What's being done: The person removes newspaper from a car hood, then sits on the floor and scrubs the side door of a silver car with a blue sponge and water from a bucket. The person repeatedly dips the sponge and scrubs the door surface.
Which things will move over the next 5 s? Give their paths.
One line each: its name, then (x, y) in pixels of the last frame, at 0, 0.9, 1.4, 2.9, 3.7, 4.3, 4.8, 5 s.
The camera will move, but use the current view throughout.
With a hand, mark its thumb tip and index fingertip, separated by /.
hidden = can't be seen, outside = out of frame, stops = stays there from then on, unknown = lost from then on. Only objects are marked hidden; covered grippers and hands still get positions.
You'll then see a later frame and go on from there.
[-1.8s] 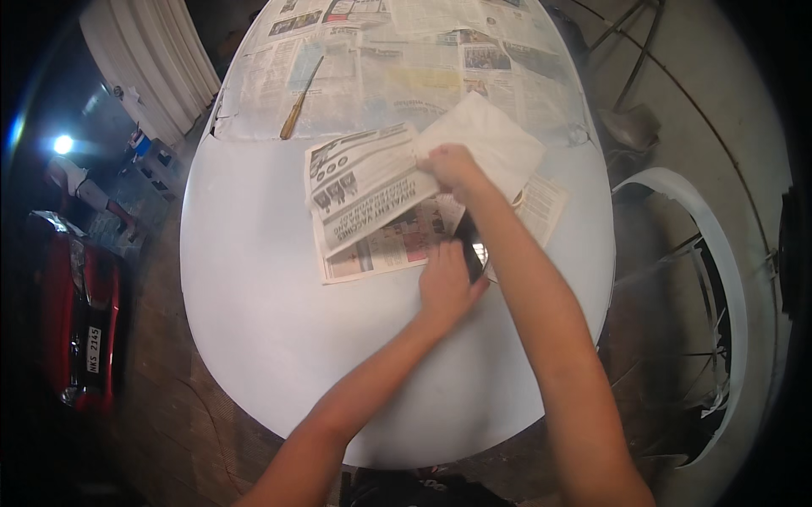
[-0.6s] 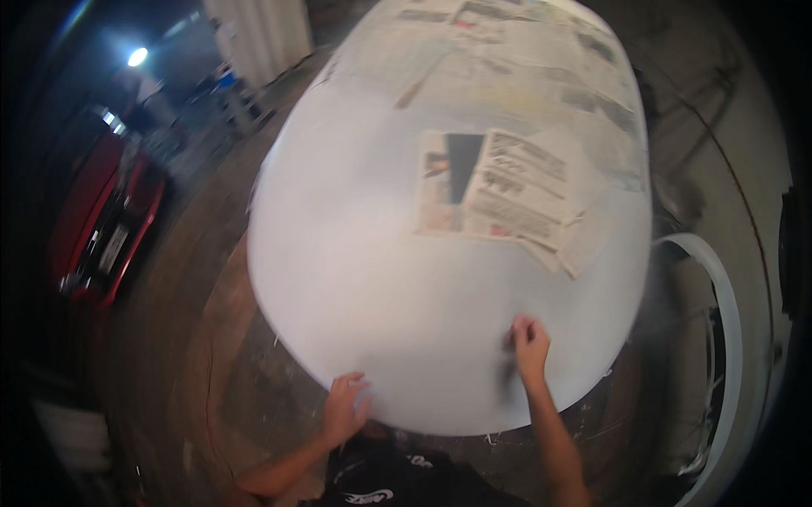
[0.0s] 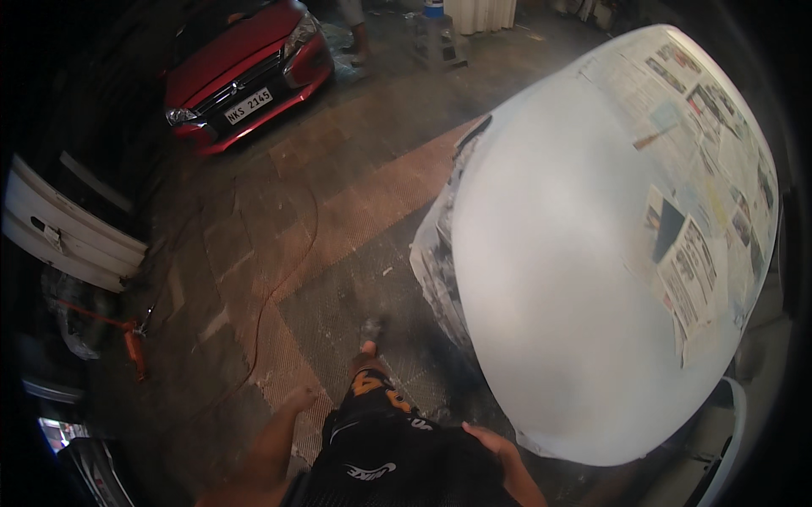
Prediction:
folded newspaper: (690, 273) (690, 273) (690, 273) (690, 279) (694, 242) (716, 218) (711, 212) (707, 207)
left hand: (316, 397)/(306, 394) (359, 126)/(361, 124) (383, 120)/(383, 121) (664, 326)/(689, 300) (690, 264)/(698, 265) (708, 245)/(714, 235) (705, 241)/(713, 230) (703, 225)/(718, 218)
right hand: (462, 424)/(458, 431) (422, 172)/(429, 178) (510, 180)/(536, 198) (664, 349)/(670, 358) (692, 332)/(698, 327) (696, 337)/(700, 333) (681, 344)/(688, 340) (669, 293)/(683, 306)

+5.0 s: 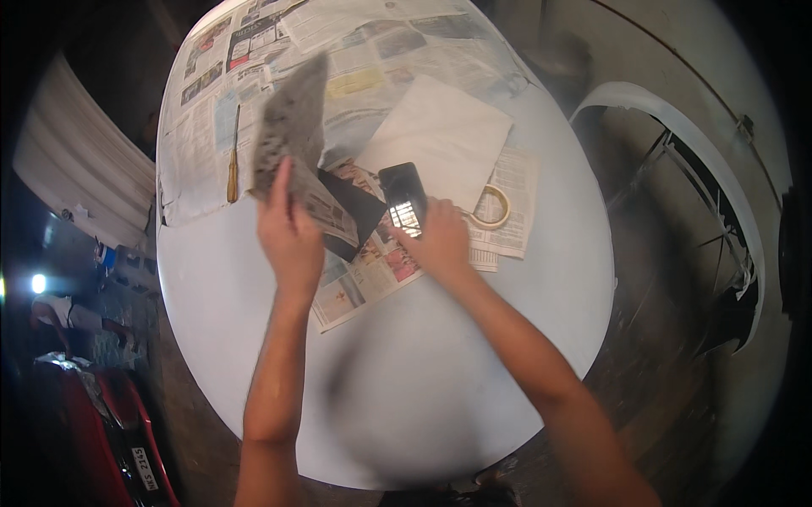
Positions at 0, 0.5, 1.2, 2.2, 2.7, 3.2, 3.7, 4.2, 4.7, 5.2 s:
folded newspaper: (294, 146) (259, 135) (243, 153) (227, 185) (353, 158) (404, 204) (388, 212) stops
black smartphone: (405, 199) (443, 196) (489, 241) (416, 197) (435, 210) hidden hidden hidden hidden hidden
left hand: (289, 198)/(287, 157) (268, 220)/(273, 178) (207, 232)/(203, 183) (170, 253)/(162, 216) (397, 213)/(386, 200) (450, 307)/(454, 283) outside/(376, 506) outside outside (174, 416)/(177, 411)
right hand: (402, 234)/(434, 207) (439, 228)/(476, 202) (491, 278)/(519, 227) (411, 228)/(442, 195) (416, 224)/(444, 194) (486, 238)/(488, 229) (471, 453)/(471, 450) outside/(352, 505) (248, 463)/(259, 455) (181, 364)/(203, 369)

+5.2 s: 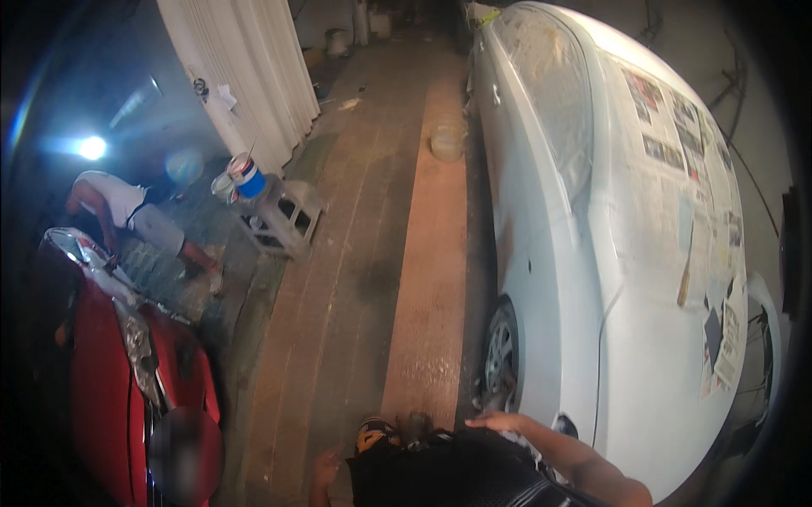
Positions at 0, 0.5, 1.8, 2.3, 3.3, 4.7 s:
left hand: (337, 463)/(335, 455) (300, 301)/(298, 306) (358, 104)/(359, 107) (407, 88)/(409, 91) (420, 60)/(420, 62) (426, 64)/(426, 65)
right hand: (464, 423)/(470, 425) (449, 291)/(444, 304) (405, 109)/(392, 120) (409, 97)/(398, 110) (399, 77)/(394, 85) unknown

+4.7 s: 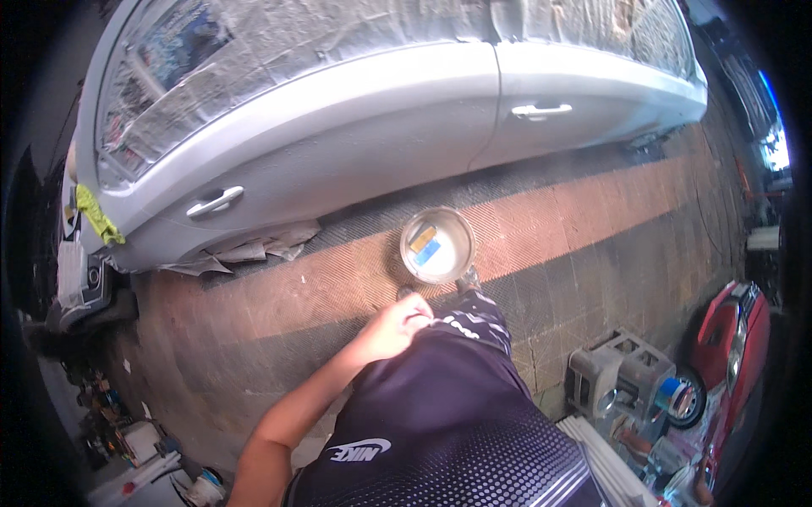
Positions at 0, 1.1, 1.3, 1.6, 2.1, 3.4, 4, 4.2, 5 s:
left hand: (424, 320)/(427, 318) (430, 344)/(435, 343) (408, 346)/(411, 345) (380, 355)/(382, 352) (393, 332)/(393, 330) (388, 315)/(393, 311) (426, 257)/(425, 249) (426, 241)/(421, 231) (423, 228)/(421, 226)

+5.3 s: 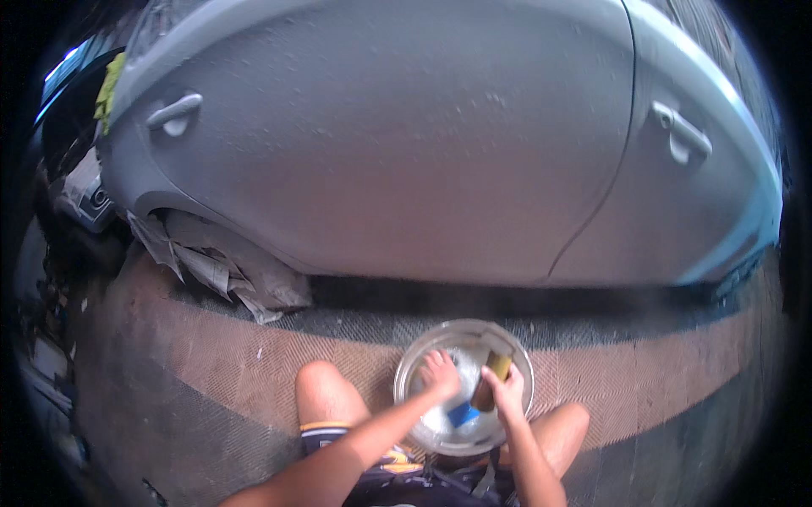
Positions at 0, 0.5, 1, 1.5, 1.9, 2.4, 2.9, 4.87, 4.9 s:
blue sanding sponge: (463, 413) (459, 382) (455, 350) (465, 360) (480, 379) (481, 378) (493, 372) (487, 381) (487, 379)
black sanding block: (437, 366) (437, 396) stops
left hand: (459, 374)/(449, 356) (476, 394)/(463, 401) (459, 364)/(446, 334) (460, 366)/(460, 346) (472, 367)/(478, 354) (472, 349)/(480, 341) (485, 368)/(487, 349) (476, 398)/(480, 365) (476, 398)/(480, 364)
right hand: (484, 371)/(492, 364) (507, 375)/(516, 363) (487, 362)/(485, 358) (496, 371)/(486, 373) (499, 375)/(490, 378) (488, 376)/(501, 368) (492, 360)/(505, 354) (484, 383)/(499, 374) (483, 384)/(499, 374)

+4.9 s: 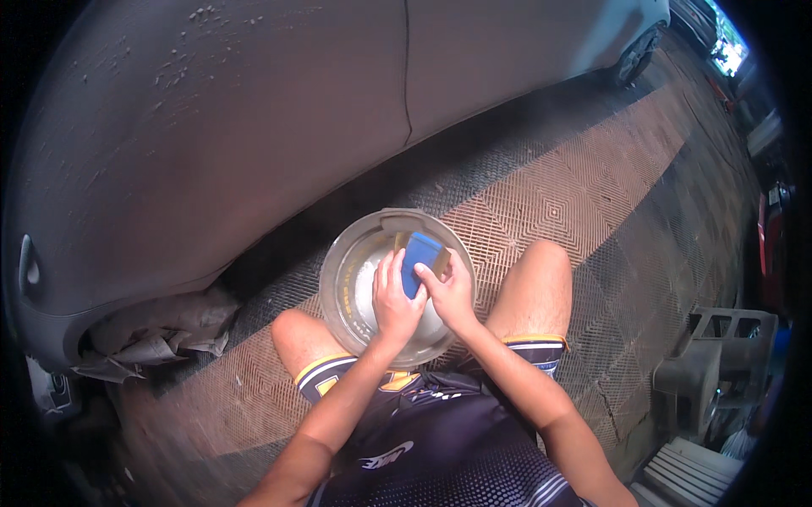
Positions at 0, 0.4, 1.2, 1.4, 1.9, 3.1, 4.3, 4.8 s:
blue sanding sponge: (420, 260) (433, 245) (394, 262) (339, 35) (378, 52) (403, 240) (429, 238) (431, 240)
yellow-brown sandpaper: (440, 259) (425, 216) (374, 94) (354, 49) hidden hidden hidden hidden
left hand: (422, 284)/(401, 250) (423, 276)/(412, 241) (389, 271)/(393, 255) (299, 81)/(337, 31) (341, 92)/(383, 48) (404, 265)/(399, 234) (435, 256)/(427, 225) (437, 256)/(428, 224)
right hand: (418, 266)/(429, 247) (422, 254)/(434, 255) (437, 218)/(437, 203) (410, 211)/(422, 190) (404, 214)/(414, 195) (443, 203)/(448, 185) (430, 239)/(435, 226) (430, 240)/(435, 222)

